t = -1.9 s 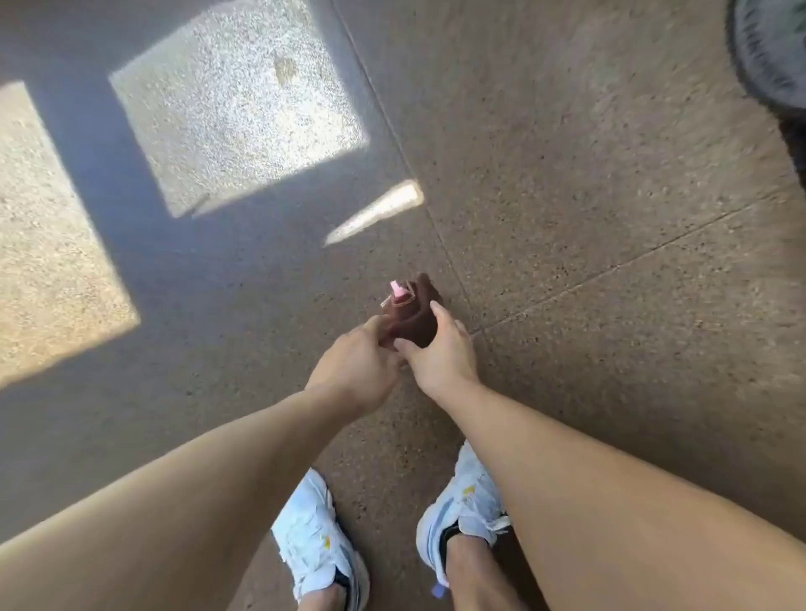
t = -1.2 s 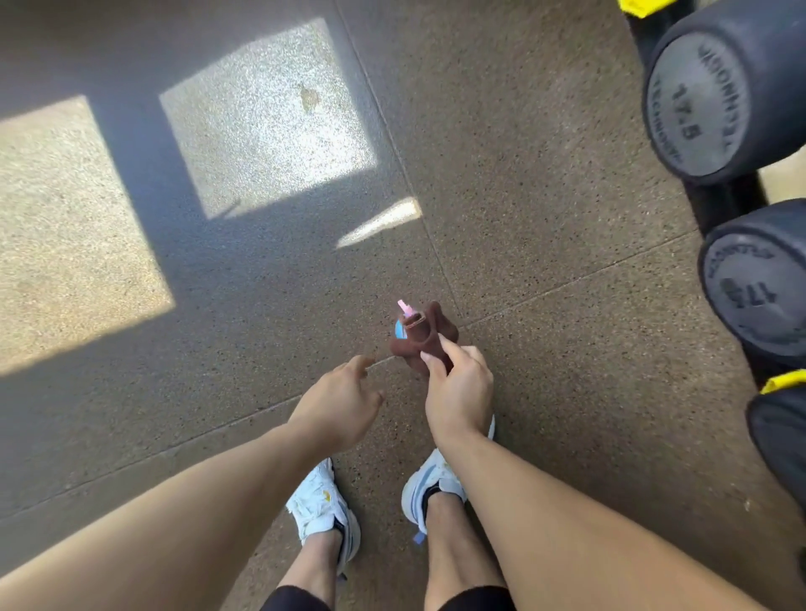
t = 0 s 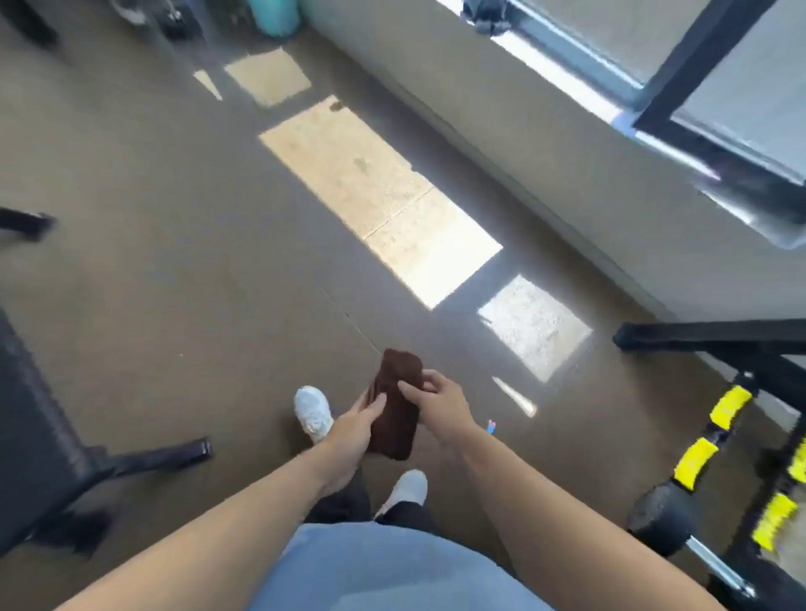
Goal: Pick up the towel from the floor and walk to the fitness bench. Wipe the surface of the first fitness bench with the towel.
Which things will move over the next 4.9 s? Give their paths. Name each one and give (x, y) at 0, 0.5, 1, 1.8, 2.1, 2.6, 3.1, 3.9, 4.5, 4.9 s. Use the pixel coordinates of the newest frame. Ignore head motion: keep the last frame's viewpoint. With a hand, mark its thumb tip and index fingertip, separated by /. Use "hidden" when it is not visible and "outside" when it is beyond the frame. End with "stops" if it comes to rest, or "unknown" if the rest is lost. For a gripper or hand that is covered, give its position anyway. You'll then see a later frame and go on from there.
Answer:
brown towel: (395, 404) (33, 589) outside outside outside outside outside outside outside (6, 491)
left hand: (384, 398)/(389, 389) (27, 585)/outside outside outside outside outside outside outside (18, 478)/(6, 478) outside
right hand: (398, 390)/(402, 382) (64, 558)/(57, 533) outside outside outside outside outside outside outside/(7, 450) (17, 510)/outside

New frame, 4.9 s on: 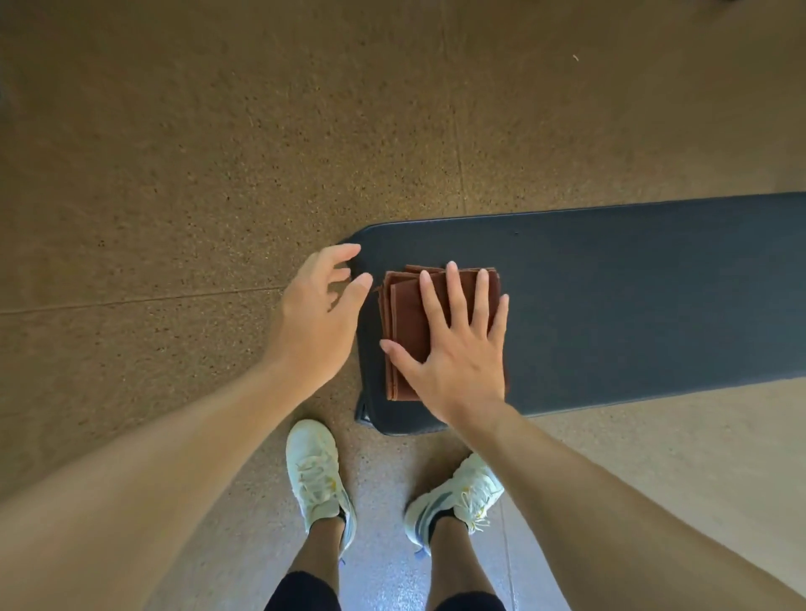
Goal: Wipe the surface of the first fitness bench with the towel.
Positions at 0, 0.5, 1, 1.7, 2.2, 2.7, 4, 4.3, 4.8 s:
brown towel: (435, 328) (418, 241) (441, 235) (505, 240) (539, 226) (577, 272) (602, 391) (623, 209) (658, 285)
left hand: (362, 275)/(361, 246) (344, 280)/(326, 238) (376, 285)/(361, 234) (453, 275)/(449, 221) (494, 256)/(463, 223) (491, 266)/(463, 226) (498, 367)/(466, 320) (604, 326)/(570, 279) (680, 310)/(639, 270)
right hand: (391, 337)/(426, 276) (380, 229)/(392, 189) (409, 233)/(427, 187) (480, 260)/(490, 209) (527, 228)/(526, 181) (567, 287)/(563, 232) (585, 419)/(588, 363) (615, 200)/(627, 164) (644, 292)/(648, 238)

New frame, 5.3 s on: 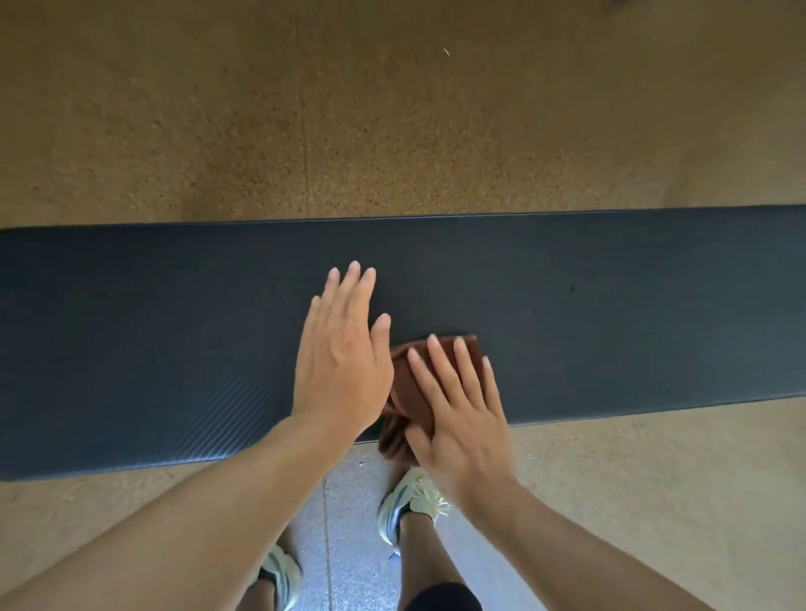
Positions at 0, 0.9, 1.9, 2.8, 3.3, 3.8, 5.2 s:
brown towel: (428, 391) (501, 222) (363, 399) (380, 388) (520, 347) (598, 260) (689, 370)
left hand: (377, 313)/(363, 266) (430, 289)/(396, 235) (305, 423)/(311, 419) (304, 370)/(307, 359) (462, 347)/(479, 322) (536, 315)/(547, 268) (626, 304)/(588, 246)
right hand: (415, 421)/(415, 352) (493, 218)/(508, 172) (448, 355)/(400, 360) (369, 450)/(339, 409) (509, 388)/(511, 336) (565, 277)/(571, 225) (678, 410)/(663, 347)

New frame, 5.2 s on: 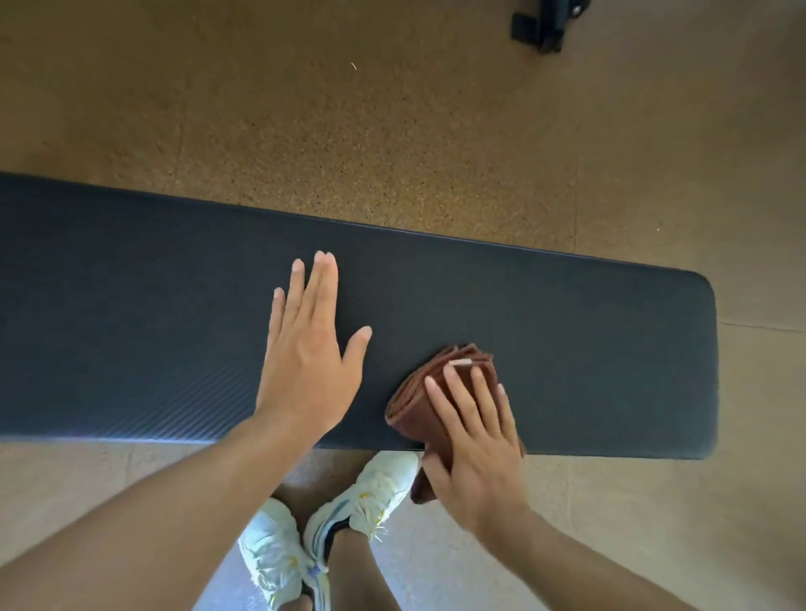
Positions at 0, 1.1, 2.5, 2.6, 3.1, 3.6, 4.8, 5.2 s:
brown towel: (447, 409) (192, 303) (599, 433) (604, 392) (680, 433) (702, 327) (121, 402) outside
left hand: (363, 324)/(321, 254) (168, 464)/(123, 407) (641, 338)/(584, 288) (649, 338)/(596, 286) (711, 369)/(650, 315) (715, 366)/(665, 322) outside outside
right hand: (429, 452)/(426, 380) (163, 369)/(132, 309) (589, 480)/(579, 416) (608, 424)/(594, 363) (663, 464)/(689, 411) (703, 336)/(728, 292) (107, 457)/(47, 415) outside

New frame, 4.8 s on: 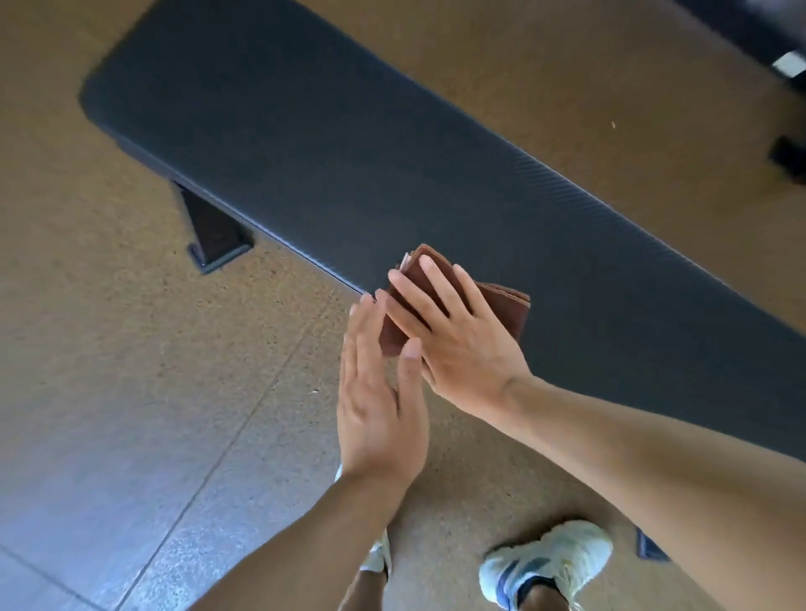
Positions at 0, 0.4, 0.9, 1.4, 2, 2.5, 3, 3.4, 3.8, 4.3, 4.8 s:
brown towel: (447, 305) (296, 211) (484, 336) outside outside outside (748, 293) outside outside (664, 241) (361, 38)
left hand: (410, 340)/(380, 297) (273, 333)/(244, 298) (529, 392)/(475, 340) outside outside outside outside/(801, 261) outside outside (645, 196)/(622, 172) outside
right hand: (410, 343)/(389, 286) (284, 248)/(228, 197) (459, 372)/(431, 330) outside/(761, 534) outside outside (739, 263)/(705, 281) outside outside (640, 194)/(617, 221) outside/(334, 34)

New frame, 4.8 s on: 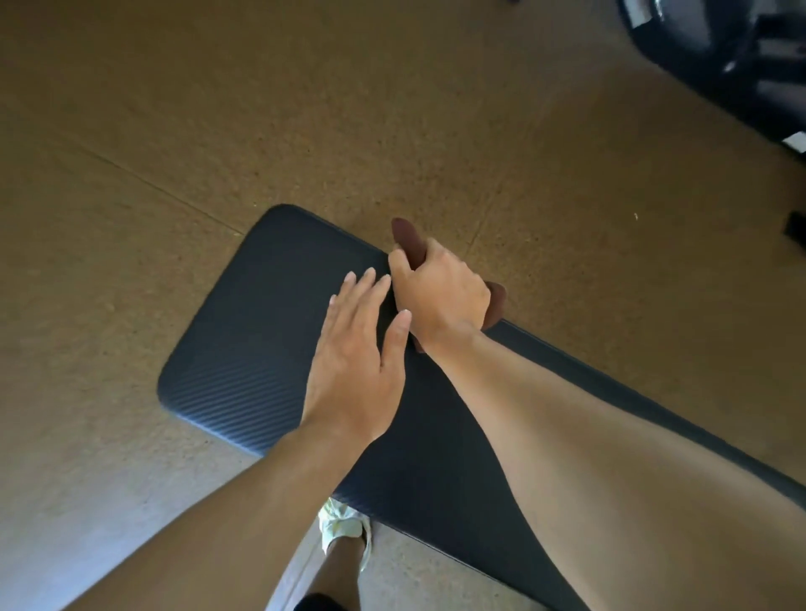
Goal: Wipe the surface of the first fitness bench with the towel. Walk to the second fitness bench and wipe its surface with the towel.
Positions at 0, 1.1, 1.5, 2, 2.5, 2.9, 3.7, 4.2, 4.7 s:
brown towel: (438, 280) (271, 423) (525, 545) outside outside hidden hidden hidden hidden
left hand: (401, 312)/(383, 271) (247, 550)/(198, 482) outside/(526, 599) outside outside unknown
right hand: (401, 246)/(405, 268) (264, 506)/(233, 472) outside/(504, 602) outside outside unknown

